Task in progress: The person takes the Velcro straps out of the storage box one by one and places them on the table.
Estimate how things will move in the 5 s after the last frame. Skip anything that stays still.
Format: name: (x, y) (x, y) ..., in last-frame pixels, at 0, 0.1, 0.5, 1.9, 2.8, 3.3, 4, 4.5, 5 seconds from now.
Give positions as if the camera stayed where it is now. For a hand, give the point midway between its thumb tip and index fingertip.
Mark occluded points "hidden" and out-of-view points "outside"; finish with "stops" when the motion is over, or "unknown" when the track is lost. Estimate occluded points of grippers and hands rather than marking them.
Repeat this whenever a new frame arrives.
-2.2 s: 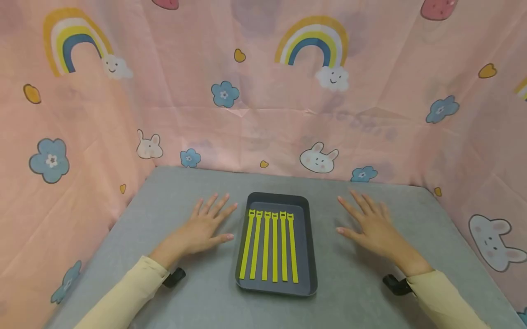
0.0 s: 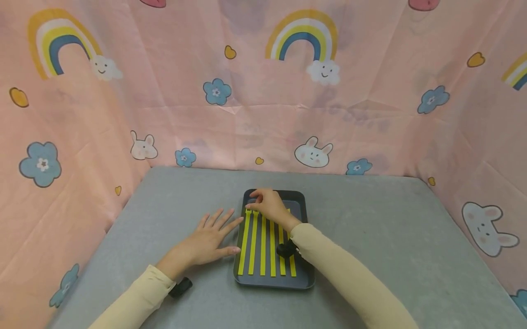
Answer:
yellow Velcro strap: (245, 241) (245, 241) (245, 241) (244, 241) (244, 239) (245, 234) (247, 229) (249, 221) (252, 212)
right hand: (256, 200) (256, 201) (256, 204) (255, 210) (253, 206) (252, 200) (253, 193) (254, 187) (259, 180)

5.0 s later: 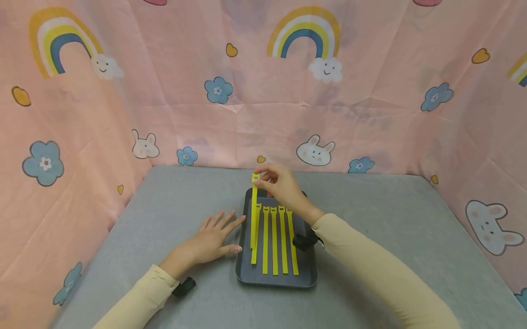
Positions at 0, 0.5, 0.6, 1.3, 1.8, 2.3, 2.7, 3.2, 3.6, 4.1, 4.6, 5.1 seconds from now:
yellow Velcro strap: (254, 211) (254, 211) (254, 212) (252, 214) (253, 214) (251, 213) (250, 211) (249, 209) (250, 212) (266, 202) (293, 198) (318, 201)
right hand: (261, 179) (262, 179) (262, 180) (259, 183) (261, 183) (258, 182) (257, 180) (256, 180) (259, 177) (276, 168) (307, 164) (332, 168)

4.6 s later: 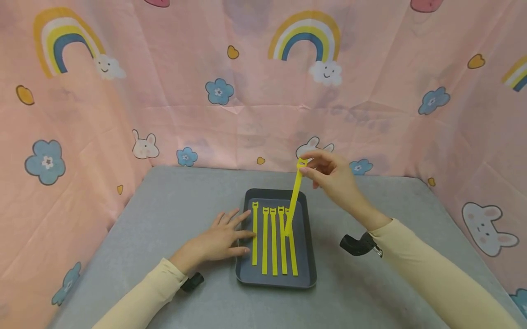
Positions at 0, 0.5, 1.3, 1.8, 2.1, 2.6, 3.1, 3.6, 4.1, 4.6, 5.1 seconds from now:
yellow Velcro strap: (294, 198) (318, 202) (341, 209) (340, 224) (339, 230) (338, 232) (343, 236) (341, 240) (333, 242) (329, 239) (327, 238)
right hand: (307, 165) (332, 169) (355, 175) (349, 190) (346, 195) (345, 198) (349, 203) (346, 206) (338, 204) (333, 204) (331, 205)

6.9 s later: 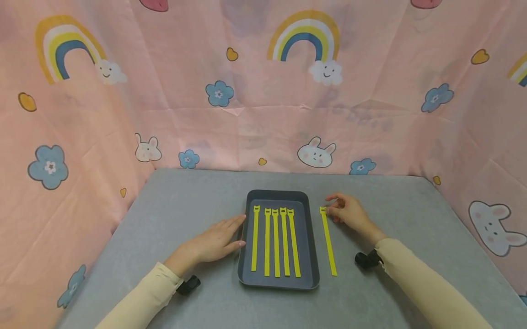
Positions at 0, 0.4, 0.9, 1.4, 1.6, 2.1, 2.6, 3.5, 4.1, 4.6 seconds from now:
right hand: (333, 205) (331, 191) (309, 185) (290, 184) (284, 185) (274, 192) (268, 197) (263, 203) (263, 207) (263, 209)

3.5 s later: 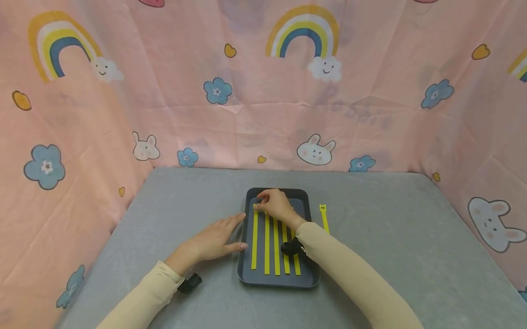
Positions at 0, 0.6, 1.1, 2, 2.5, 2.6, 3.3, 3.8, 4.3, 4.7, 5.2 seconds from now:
yellow Velcro strap: (255, 237) (255, 236) (253, 236) (252, 236) (250, 232) (250, 232) (252, 228) (253, 224) (250, 223) (248, 218) (252, 212)
right hand: (263, 202) (263, 205) (262, 207) (258, 205) (258, 201) (257, 200) (260, 197) (260, 197) (256, 191) (257, 185) (261, 182)

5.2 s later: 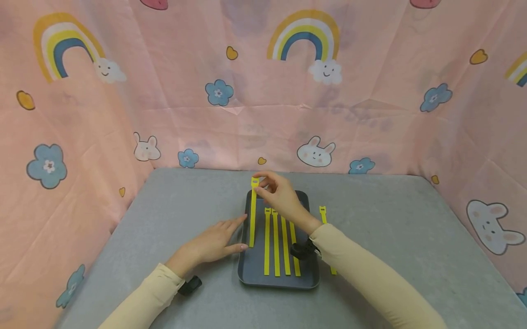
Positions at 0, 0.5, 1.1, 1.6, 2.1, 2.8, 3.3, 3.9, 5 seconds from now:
yellow Velcro strap: (253, 213) (261, 207) (281, 201) (306, 199) (329, 207) (354, 220) (355, 234) (349, 237) (342, 237)
right hand: (261, 183) (269, 176) (292, 168) (317, 166) (340, 173) (361, 185) (358, 197) (351, 200) (343, 203)

